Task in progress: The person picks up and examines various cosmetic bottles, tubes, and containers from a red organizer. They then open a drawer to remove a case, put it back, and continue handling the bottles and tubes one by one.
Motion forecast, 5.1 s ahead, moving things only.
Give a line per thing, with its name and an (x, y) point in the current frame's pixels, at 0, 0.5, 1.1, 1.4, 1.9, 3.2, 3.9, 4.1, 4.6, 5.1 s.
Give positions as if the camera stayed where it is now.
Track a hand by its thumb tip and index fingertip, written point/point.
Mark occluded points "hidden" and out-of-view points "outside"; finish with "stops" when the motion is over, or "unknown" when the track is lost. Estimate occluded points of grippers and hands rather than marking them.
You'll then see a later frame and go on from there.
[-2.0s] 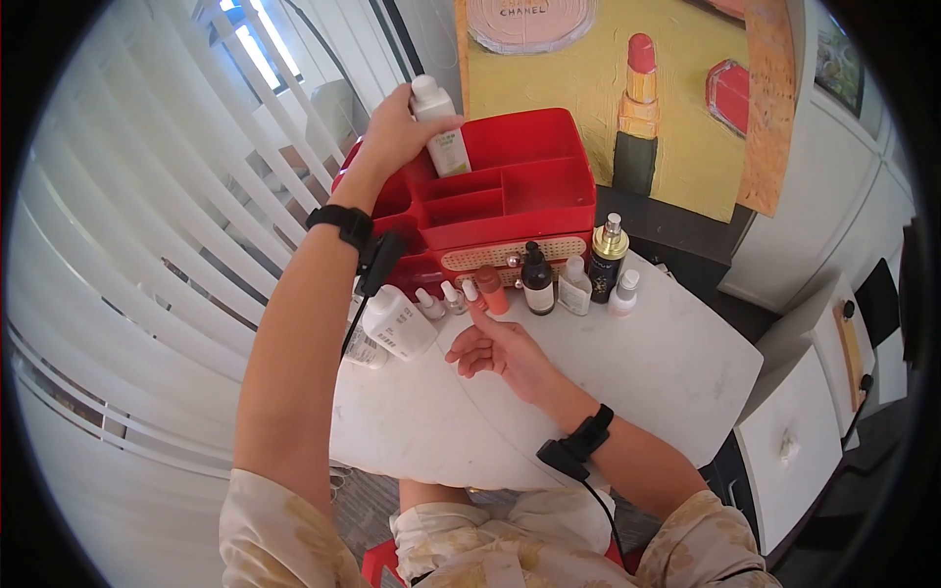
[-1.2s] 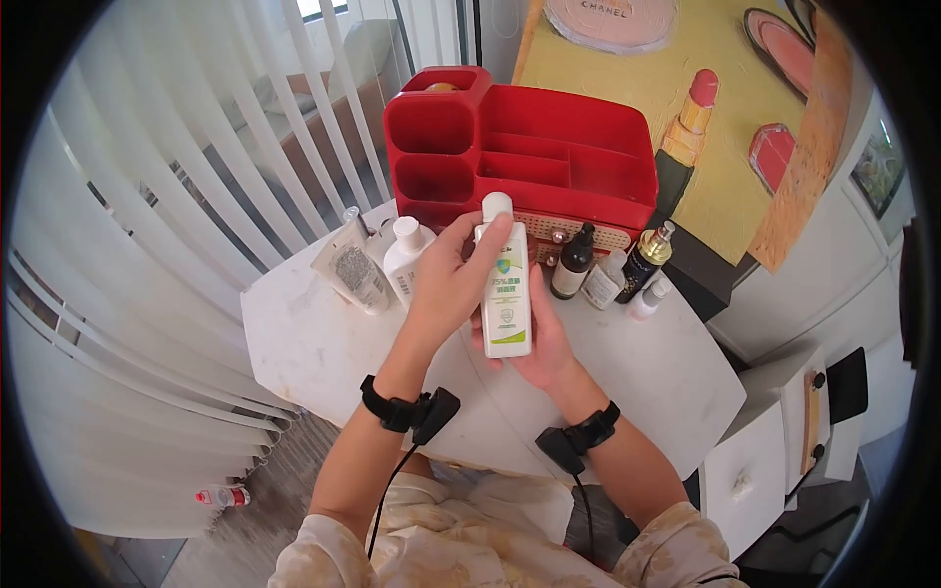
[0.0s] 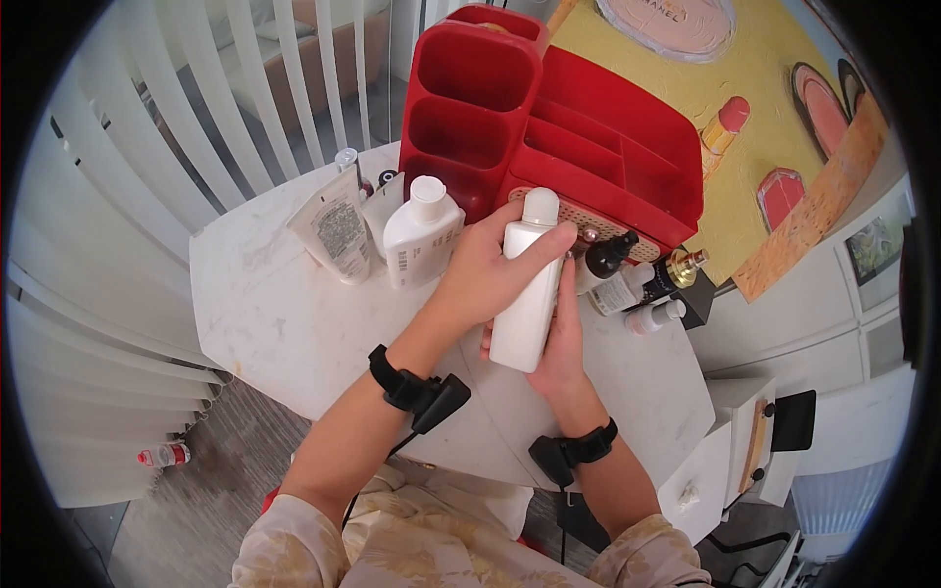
white bottle with green label: (529, 284) (549, 302) (540, 307) (540, 307) (537, 308) (537, 304) (539, 311) (535, 310) (542, 315) (569, 305)
left hand: (560, 227)/(553, 219) (538, 216)/(558, 253) (562, 238)/(562, 250) (566, 238)/(562, 251) (561, 237)/(559, 255) (541, 218)/(558, 243) (554, 238)/(564, 251) (553, 236)/(564, 249) (591, 278)/(565, 263) (669, 373)/(663, 277)
right hand: (582, 265)/(498, 277) (570, 278)/(517, 343) (570, 277)/(490, 323) (566, 278)/(494, 319) (567, 278)/(495, 319) (575, 269)/(500, 314) (577, 272)/(504, 304) (574, 272)/(506, 298) (591, 276)/(520, 295) (569, 288)/(496, 320)

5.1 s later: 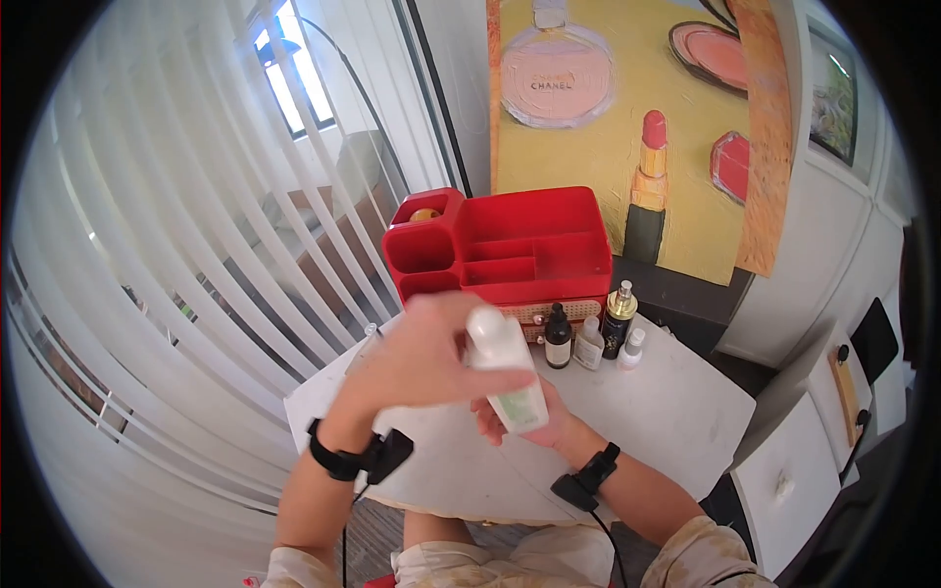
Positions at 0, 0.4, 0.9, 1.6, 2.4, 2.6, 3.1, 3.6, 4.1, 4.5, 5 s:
white bottle with green label: (509, 370) (474, 181) (478, 200) stops
large white face wash tube: (381, 374) (381, 374) (381, 374) (381, 374) (380, 370) (371, 381) (457, 404) (518, 366) (528, 361) (517, 370) (516, 370)
left hand: (519, 381)/(499, 332) (490, 183)/(465, 153) (489, 199)/(480, 167) (473, 198)/(477, 156) (362, 374)/(355, 368) (345, 374)/(340, 377) (410, 370)/(415, 380) (484, 329)/(484, 337) (501, 317)/(505, 313) (520, 339)/(507, 313) (477, 318)/(512, 327)
right hand: (521, 361)/(475, 396) (516, 357)/(469, 411) (516, 355)/(470, 410) (515, 355)/(470, 411) (515, 355)/(469, 408) (515, 354)/(470, 408) (510, 354)/(460, 393) (536, 339)/(482, 385) (546, 336)/(488, 370) (519, 361)/(498, 351) (516, 363)/(478, 375)

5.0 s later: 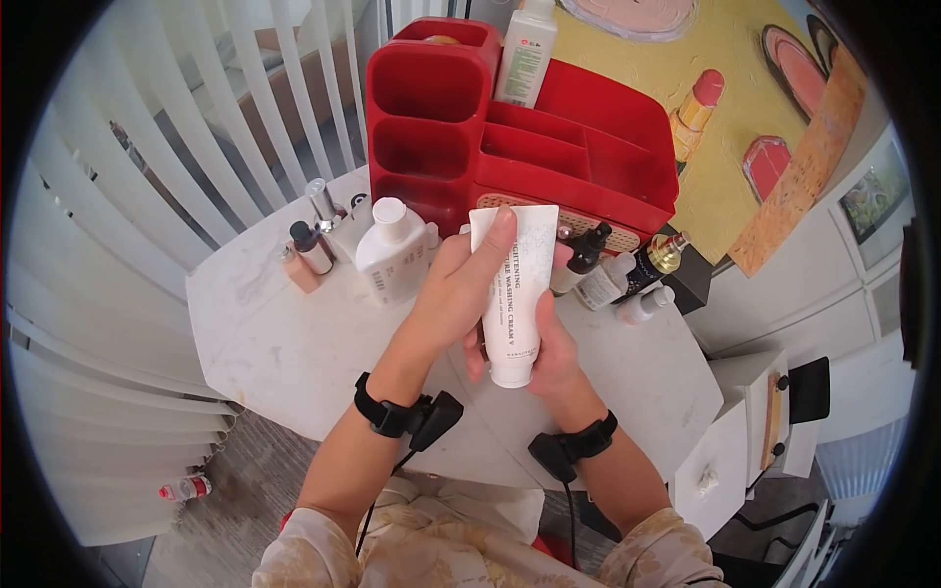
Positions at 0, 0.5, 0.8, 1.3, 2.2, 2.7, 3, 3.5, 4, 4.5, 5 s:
large white face wash tube: (513, 291) (513, 294) (513, 295) (514, 292) (514, 293) (531, 309) (514, 300) (520, 296) (513, 307) (509, 315) (514, 317)
left hand: (514, 213)/(550, 240) (550, 274)/(563, 234) (549, 273)/(563, 232) (546, 303)/(564, 256) (544, 296)/(563, 244) (524, 310)/(567, 261) (536, 291)/(533, 248) (542, 267)/(555, 256) (544, 299)/(563, 277) (542, 325)/(565, 284) (547, 319)/(571, 276)
right hand: (543, 294)/(475, 295) (497, 316)/(477, 312) (497, 314)/(479, 309) (508, 310)/(476, 305) (505, 307)/(484, 289) (541, 317)/(504, 352) (554, 287)/(476, 326) (551, 284)/(482, 295) (489, 324)/(464, 325) (479, 335)/(460, 337) (491, 329)/(472, 330)

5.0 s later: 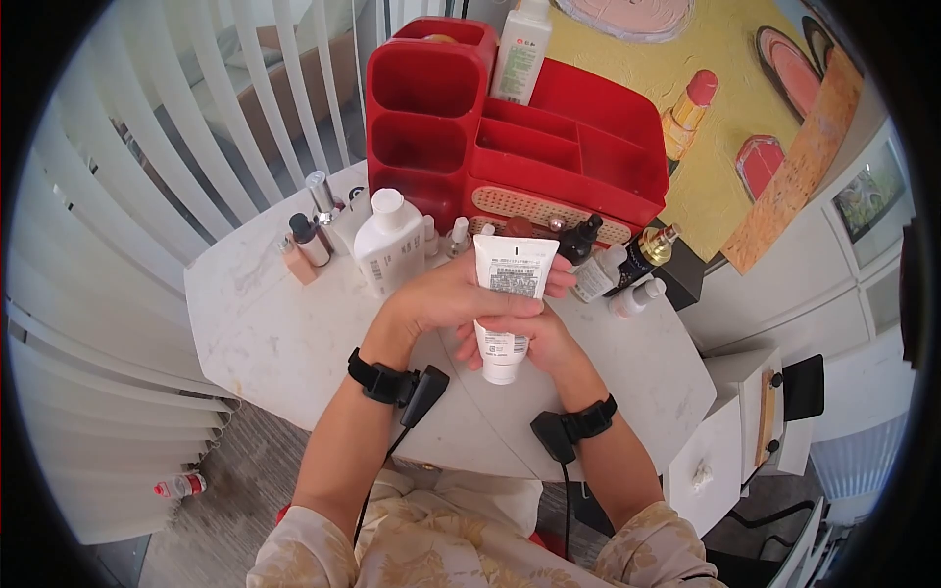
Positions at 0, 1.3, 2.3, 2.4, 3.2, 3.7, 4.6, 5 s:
left hand: (541, 306)/(564, 265) (533, 292)/(541, 256) (541, 302)/(559, 269) (541, 304)/(559, 268) (531, 324)/(552, 260) (529, 321)/(547, 264) (535, 298)/(558, 266) (538, 311)/(556, 288)
right hand: (486, 317)/(467, 318) (583, 282)/(473, 321) (487, 326)/(463, 316) (490, 329)/(464, 319) (538, 315)/(476, 301) (544, 333)/(474, 298) (486, 312)/(468, 297) (477, 329)/(455, 324)

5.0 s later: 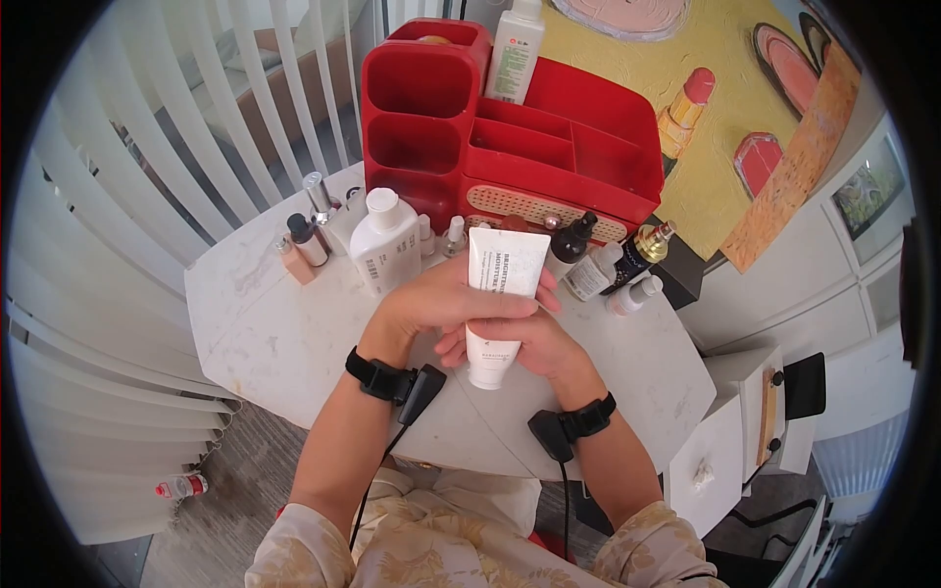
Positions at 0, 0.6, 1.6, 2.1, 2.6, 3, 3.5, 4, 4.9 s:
large white face wash tube: (500, 303) (503, 303) (479, 313) (614, 34) (563, 66) (557, 63) (558, 63) (570, 63) (566, 58)
left hand: (532, 308)/(551, 285) (537, 299)/(552, 279) (535, 317)/(522, 299) outside (595, 40)/(587, 25) (575, 32)/(575, 11) (576, 19)/(578, 11) (589, 22)/outside (399, 263)/(365, 224)
right hand: (472, 326)/(451, 321) (479, 325)/(457, 318) (497, 386)/(447, 340) (480, 362)/(430, 344) (482, 363)/(430, 348) (484, 362)/(430, 347) (484, 360)/(431, 345) (478, 357)/(431, 345) (479, 308)/(453, 307)

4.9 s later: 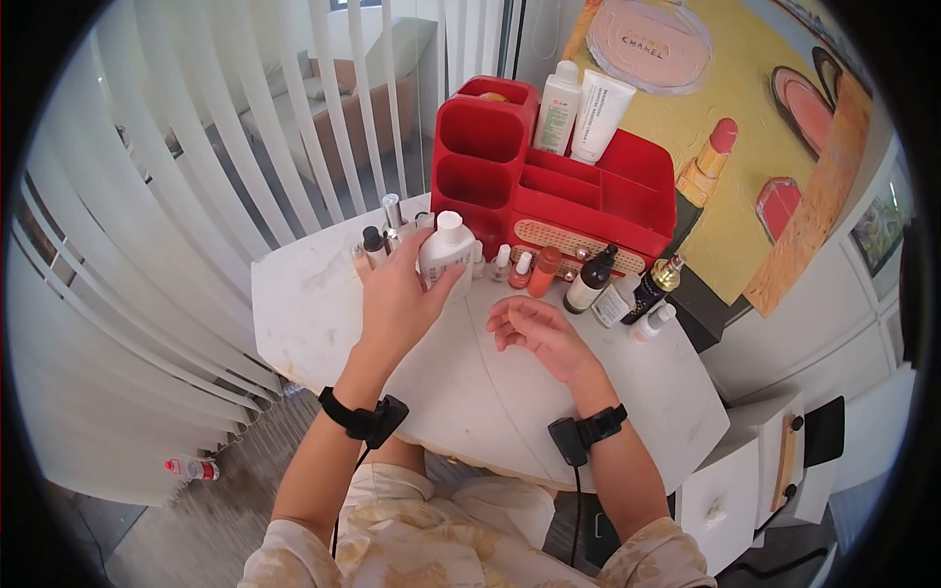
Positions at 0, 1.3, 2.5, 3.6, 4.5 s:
wide white bottle with gray text: (445, 259) (495, 284) (496, 282) (496, 281) (501, 298)
left hand: (455, 272)/(431, 238) (454, 239)/(473, 270) (467, 248)/(487, 260) (464, 247)/(486, 260) (495, 311)/(504, 272)
right hand: (516, 315)/(495, 313) (505, 304)/(488, 302) (507, 302)/(490, 305) (513, 300)/(491, 305) (540, 293)/(492, 294)

